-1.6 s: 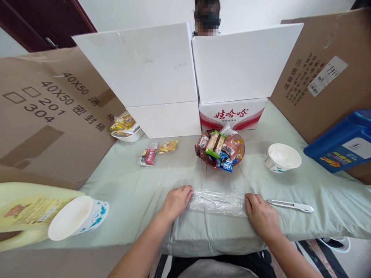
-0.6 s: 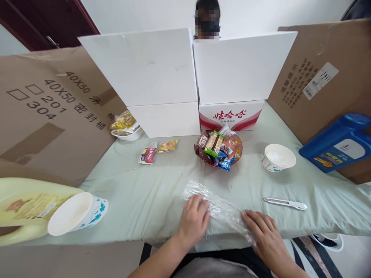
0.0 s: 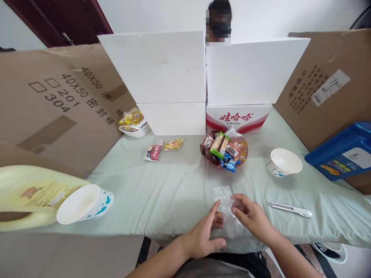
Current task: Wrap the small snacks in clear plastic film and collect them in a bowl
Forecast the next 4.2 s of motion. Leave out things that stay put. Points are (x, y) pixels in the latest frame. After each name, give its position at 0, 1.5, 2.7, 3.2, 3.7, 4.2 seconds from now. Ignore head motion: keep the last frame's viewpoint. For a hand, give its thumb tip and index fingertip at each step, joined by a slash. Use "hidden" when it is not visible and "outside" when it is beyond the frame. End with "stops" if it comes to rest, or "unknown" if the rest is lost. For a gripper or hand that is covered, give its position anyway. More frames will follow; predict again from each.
clear plastic film: (228, 213) (225, 209) (232, 212) (231, 203) (226, 205) (232, 201)
left hand: (225, 247)/(219, 200) (219, 199)/(227, 196) (224, 209)/(229, 198) (223, 211)/(230, 203) (220, 203)/(225, 200) (227, 211)/(225, 206)
right hand: (234, 208)/(230, 199) (233, 215)/(231, 203) (240, 239)/(232, 234) (235, 213)/(228, 213) (227, 195)/(227, 193) (241, 185)/(241, 184)

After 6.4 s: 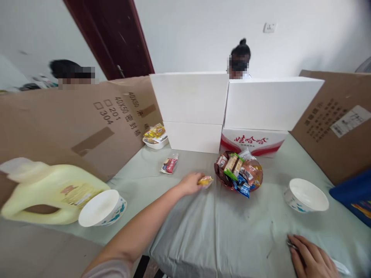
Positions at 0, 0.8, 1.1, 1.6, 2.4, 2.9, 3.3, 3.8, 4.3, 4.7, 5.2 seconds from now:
clear plastic film: (206, 181) (224, 218) (223, 216) (223, 220) (226, 217) (223, 214) (232, 231) (228, 238) (234, 232) (226, 229) (232, 236)
yellow snack packet: (205, 181) (222, 216) (221, 216) (223, 221) (232, 219) (231, 225) (232, 225) (245, 226) (238, 176) (240, 179) (240, 179)
left hand: (202, 187)/(205, 180) (220, 233)/(220, 214) (220, 233)/(222, 212) (219, 213)/(218, 214) (215, 203)/(215, 202) (207, 198)/(206, 204) (212, 201)/(216, 196) (217, 248)/(229, 210) (217, 246)/(227, 214) (211, 244)/(224, 211) (208, 263)/(220, 238)
right hand: (292, 251)/(289, 238) (241, 229)/(234, 221) (240, 225)/(234, 220) (234, 232)/(230, 215) (245, 237)/(237, 231) (245, 235)/(240, 236) outside (250, 237)/(243, 216) (249, 179)/(239, 169) (237, 238)/(235, 216) outside/(257, 260)

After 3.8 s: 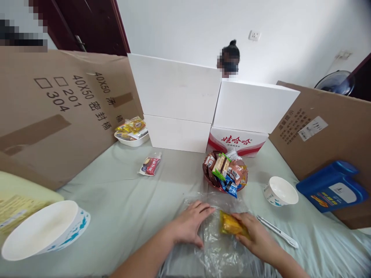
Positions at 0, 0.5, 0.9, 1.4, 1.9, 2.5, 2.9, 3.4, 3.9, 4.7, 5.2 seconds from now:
clear plastic film: (218, 241) (224, 234) (215, 231) (219, 237) (216, 237) (213, 227) (217, 228) (213, 225) (216, 226) (217, 228) (221, 230)
yellow snack packet: (232, 225) (226, 176) stops
left hand: (205, 252)/(216, 211) (205, 250)/(214, 215) (198, 249)/(211, 212) (196, 272)/(208, 242) (186, 231)/(180, 216) (182, 221)/(180, 212) (184, 223)/(190, 209) (210, 245)/(217, 238) (214, 242)/(218, 218) (180, 245)/(187, 244) (187, 227)/(191, 228)
right hand: (237, 235)/(231, 216) (238, 179)/(229, 170) (224, 238)/(223, 216) outside/(243, 257) (252, 249)/(248, 243) (244, 227)/(242, 218) (250, 235)/(246, 225) (248, 227)/(244, 221) (227, 237)/(224, 218) (247, 275)/(242, 249) (258, 253)/(252, 253)

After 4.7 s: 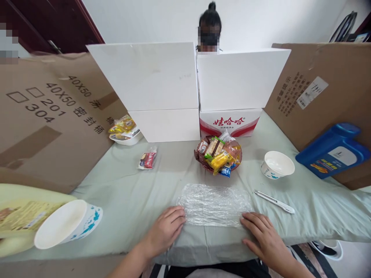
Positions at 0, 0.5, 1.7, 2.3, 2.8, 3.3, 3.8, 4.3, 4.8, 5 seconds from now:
clear plastic film: (214, 205) (217, 207) (216, 205) (217, 213) (213, 220) (209, 215) (211, 210) (216, 212) stops
left hand: (180, 223)/(187, 221) (184, 208)/(188, 208) (185, 200)/(190, 196) (204, 226)/(209, 217) (208, 233)/(208, 225) (178, 208)/(175, 211) (178, 210)/(177, 210) (177, 220)/(175, 213) (174, 222)/(173, 216) (175, 221)/(172, 211)
right hand: (244, 240)/(238, 220) (252, 222)/(247, 222) (253, 224)/(246, 223) (246, 238)/(242, 236) (241, 225)/(232, 213) (236, 229)/(231, 206) (240, 216)/(235, 199) (265, 247)/(262, 249) (258, 250)/(259, 241) (257, 250)/(259, 245)

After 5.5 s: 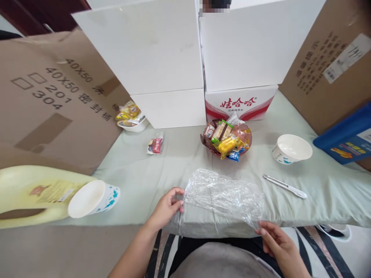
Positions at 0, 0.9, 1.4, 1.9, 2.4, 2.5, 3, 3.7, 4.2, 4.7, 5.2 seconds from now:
clear plastic film: (223, 198) (223, 199) (223, 202) (224, 201) (226, 202) (227, 200) (232, 193) (232, 188) (231, 190) (236, 207) (227, 193)
left hand: (184, 201)/(184, 195) (183, 202)/(182, 201) (218, 203)/(216, 184) (217, 225)/(215, 201) (195, 224)/(198, 202) (193, 216)/(196, 202) (196, 185)/(198, 187) (209, 184)/(209, 176) (210, 190)/(207, 175) (243, 255)/(244, 228) (231, 229)/(233, 205)
right hand: (262, 229)/(259, 225) (262, 229)/(260, 236) (241, 230)/(232, 212) (259, 228)/(246, 222) (263, 228)/(256, 224) (267, 225)/(261, 220) (270, 205)/(269, 197) (253, 196)/(255, 183) (255, 218)/(254, 196) (263, 233)/(253, 232) (226, 181)/(226, 176)

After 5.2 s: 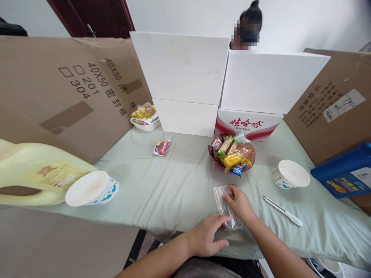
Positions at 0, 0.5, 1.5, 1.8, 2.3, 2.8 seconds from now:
clear plastic film: (226, 207) (228, 213) (229, 219) (228, 213) (223, 205) (223, 206)
left hand: (227, 246)/(232, 220) (223, 200)/(224, 202) (226, 211)/(228, 205) (225, 209)/(232, 198) (219, 203)/(231, 188) (217, 205)/(223, 205)
right hand: (226, 195)/(225, 190) (226, 196)/(225, 189) (235, 239)/(227, 233) (237, 230)/(227, 229) (225, 196)/(224, 196) (226, 194)/(226, 195)

